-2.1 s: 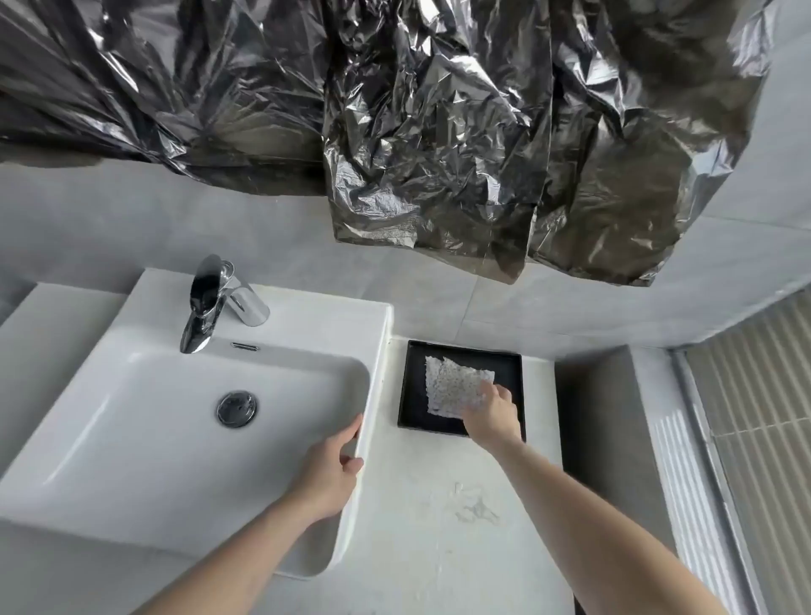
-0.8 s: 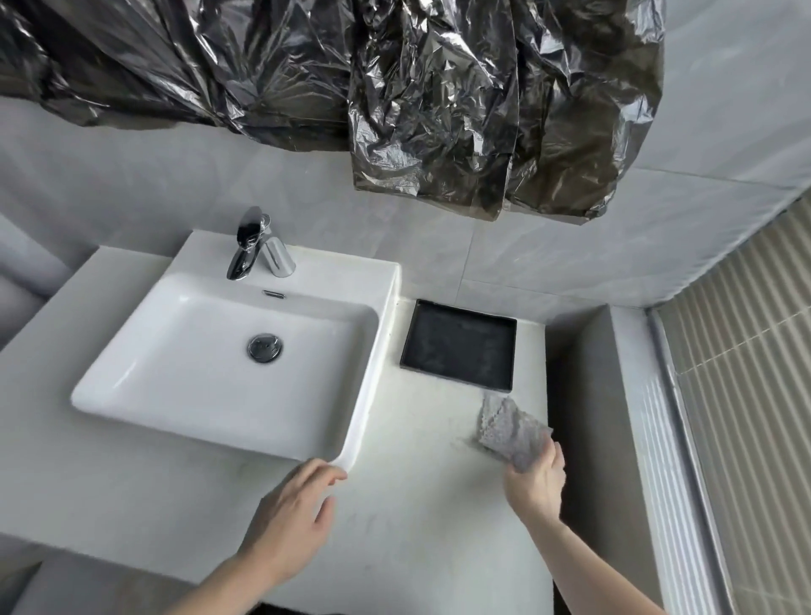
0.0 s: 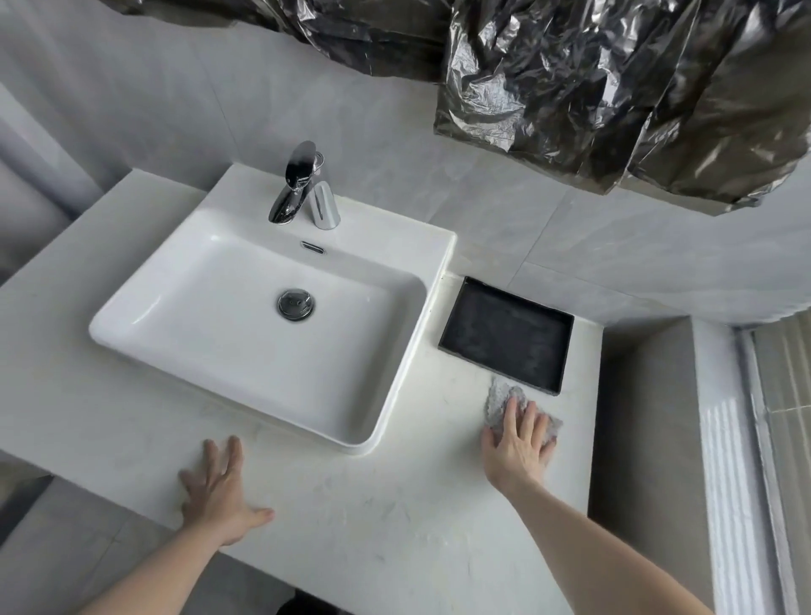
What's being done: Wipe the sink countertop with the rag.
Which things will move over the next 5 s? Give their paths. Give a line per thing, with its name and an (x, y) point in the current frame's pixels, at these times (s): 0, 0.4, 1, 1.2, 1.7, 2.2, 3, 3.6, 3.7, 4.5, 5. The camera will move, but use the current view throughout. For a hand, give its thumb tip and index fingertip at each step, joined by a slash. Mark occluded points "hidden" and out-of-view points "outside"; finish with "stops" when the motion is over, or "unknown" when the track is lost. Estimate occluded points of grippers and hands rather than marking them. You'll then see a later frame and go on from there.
small gray rag: (520, 408) (437, 382) (550, 413) (489, 392) (520, 417) (464, 384) (555, 436) (484, 438) (536, 457) (420, 436) (560, 484)
right hand: (491, 426)/(518, 397) (413, 398)/(428, 365) (547, 432)/(549, 410) (485, 403)/(481, 382) (506, 435)/(518, 407) (454, 397)/(457, 373) (543, 445)/(554, 424) (464, 458)/(476, 425) (519, 476)/(531, 448) (402, 460)/(411, 423) (550, 498)/(557, 473)

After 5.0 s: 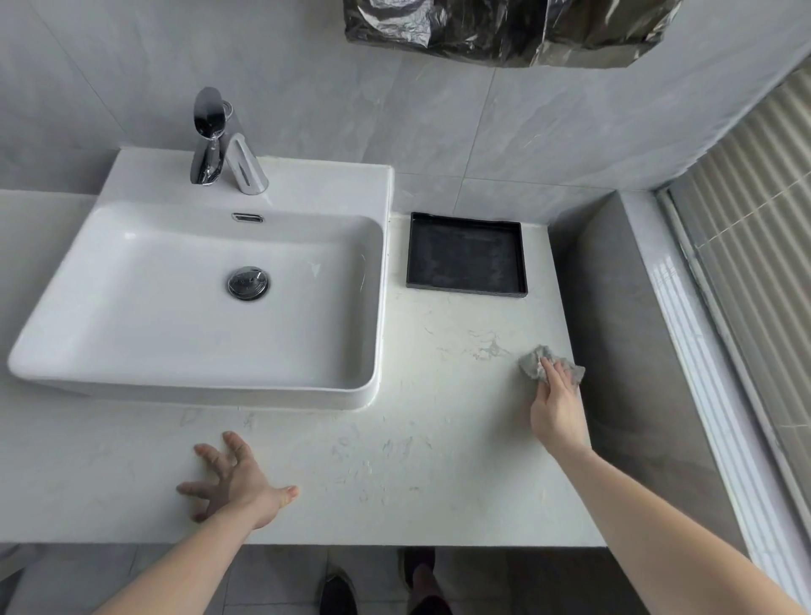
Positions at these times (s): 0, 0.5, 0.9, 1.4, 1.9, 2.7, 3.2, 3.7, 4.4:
small gray rag: (551, 368) (419, 378) (549, 389) (406, 409) (563, 420) (487, 396) (486, 417) (553, 442) (448, 474)
right hand: (547, 382)/(545, 361) (403, 405)/(407, 363) (552, 407)/(553, 382) (405, 434)/(400, 394) (574, 442)/(575, 412) (472, 414)/(488, 378) (492, 441)/(484, 406) (553, 470)/(555, 434) (436, 503)/(444, 458)

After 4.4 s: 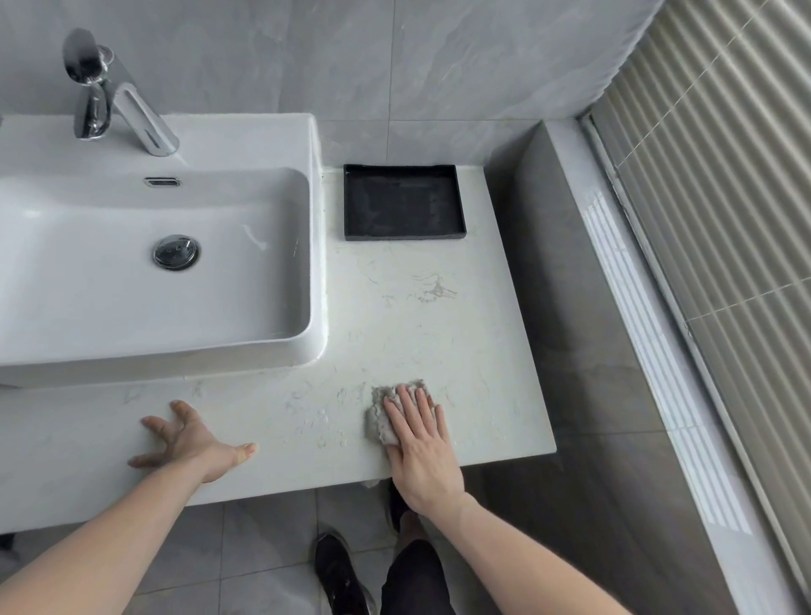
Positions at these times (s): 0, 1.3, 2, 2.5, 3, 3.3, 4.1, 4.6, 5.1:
small gray rag: (400, 410) (489, 403) (455, 399) (511, 409) (399, 425) (297, 442) (284, 410) (282, 420) (188, 446)
left hand: (264, 450)/(176, 405) (262, 449)/(174, 403) (261, 449)/(176, 402) (259, 448)/(177, 402) (137, 503)/(129, 441) (57, 528)/(46, 458) (7, 545)/(42, 454) (6, 538)/(39, 452) outside
right hand: (392, 437)/(395, 395) (482, 425)/(492, 390) (431, 429)/(451, 388) (493, 437)/(507, 399) (372, 446)/(405, 415) (277, 474)/(296, 430) (259, 440)/(282, 396) (260, 450)/(278, 404) (150, 473)/(190, 431)

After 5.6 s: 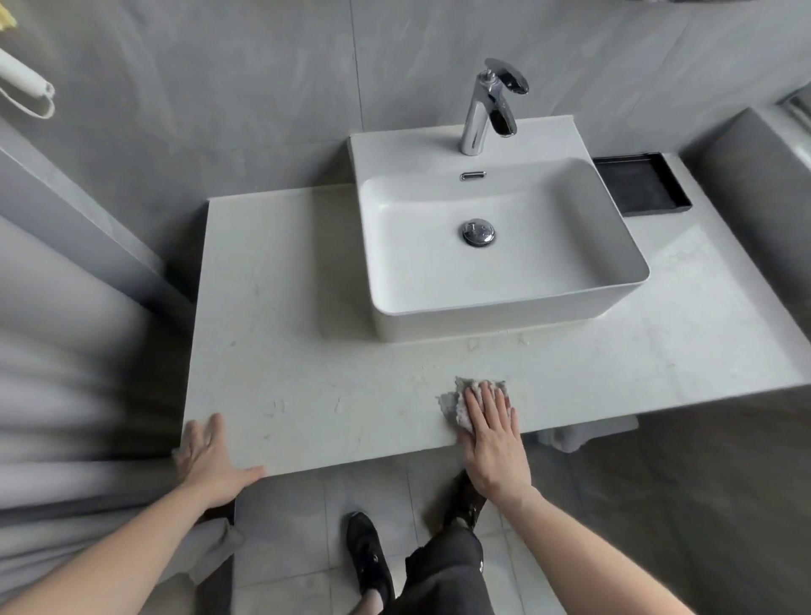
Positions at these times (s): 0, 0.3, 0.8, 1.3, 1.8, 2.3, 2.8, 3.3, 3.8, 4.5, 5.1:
small gray rag: (480, 403) (536, 383) (402, 407) (608, 343) (487, 347) (495, 351) (442, 358) (519, 357) (587, 335) (450, 368) (400, 382)
left hand: (266, 470)/(218, 420) (266, 467)/(214, 413) (268, 466)/(212, 413) (266, 467)/(214, 414) (267, 461)/(211, 412) (267, 461)/(212, 411) (268, 463)/(213, 412) (269, 464)/(211, 412) (267, 469)/(211, 414) (266, 465)/(212, 409) (199, 464)/(189, 413)
right hand: (465, 429)/(473, 390) (514, 400)/(534, 373) (415, 453)/(397, 399) (601, 360)/(606, 343) (474, 372)/(488, 338) (500, 380)/(489, 338) (433, 385)/(441, 345) (535, 389)/(519, 350) (562, 348)/(581, 330) (453, 401)/(448, 358) (381, 403)/(402, 373)

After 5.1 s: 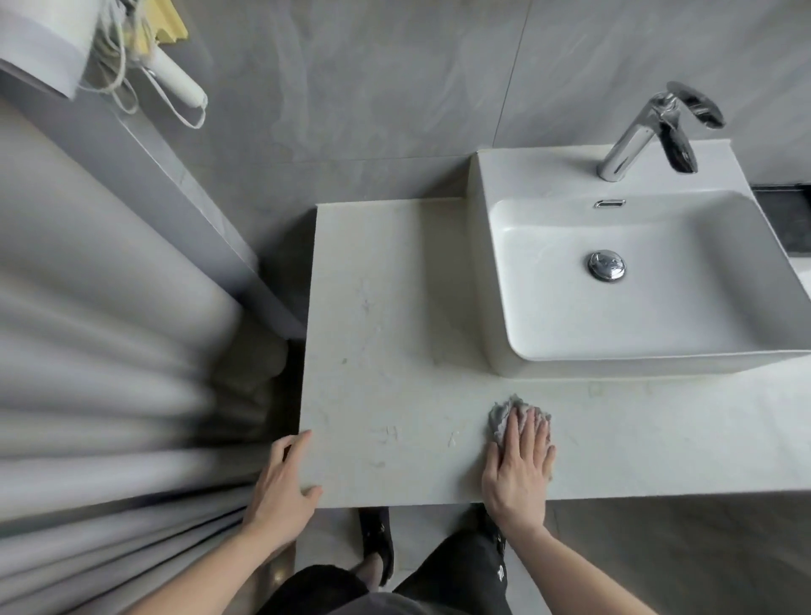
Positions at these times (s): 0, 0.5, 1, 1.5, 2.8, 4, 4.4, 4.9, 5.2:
small gray rag: (518, 424) (397, 436) (514, 430) (311, 450) (364, 429) (374, 385) (523, 398) (388, 382) (330, 388)
left hand: (318, 486)/(307, 431) (306, 494)/(299, 426) (305, 497)/(298, 427) (265, 499)/(290, 442) (303, 489)/(291, 427) (330, 432)/(296, 412) (333, 430)/(294, 412) (331, 429)/(293, 413) (324, 431)/(297, 413)
right hand: (498, 444)/(519, 413) (413, 480)/(394, 425) (497, 457)/(511, 424) (324, 489)/(299, 446) (390, 464)/(363, 419) (395, 415)/(375, 377) (524, 423)/(527, 391) (386, 415)/(382, 374) (353, 412)/(328, 381)

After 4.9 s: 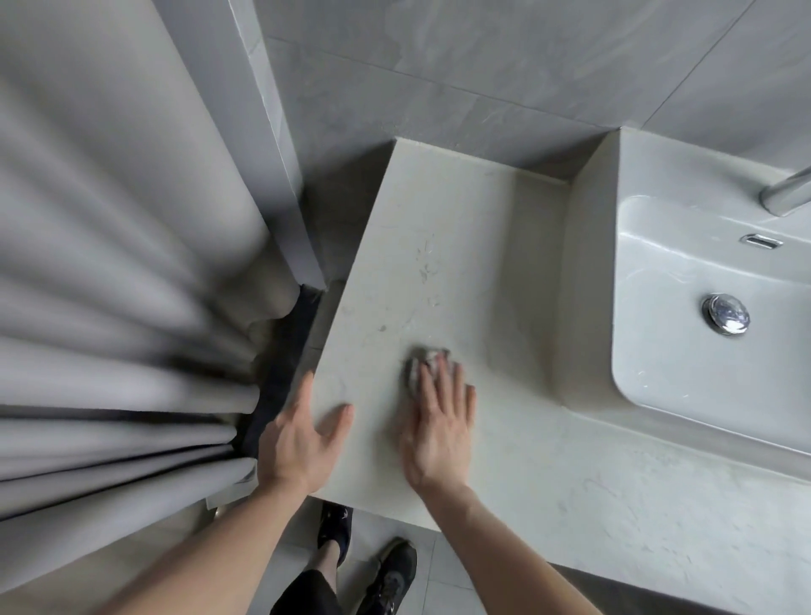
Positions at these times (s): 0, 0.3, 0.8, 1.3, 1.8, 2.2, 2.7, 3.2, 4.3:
small gray rag: (430, 370) (360, 355) (514, 345) (329, 331) (525, 315) (387, 291) (495, 279) (448, 264) (436, 257)
right hand: (416, 408)/(425, 359) (379, 393)/(361, 346) (501, 368)/(513, 334) (346, 360)/(327, 321) (497, 339)/(513, 309) (380, 339)/(371, 289) (497, 300)/(494, 277) (428, 295)/(442, 261) (409, 286)/(428, 252)

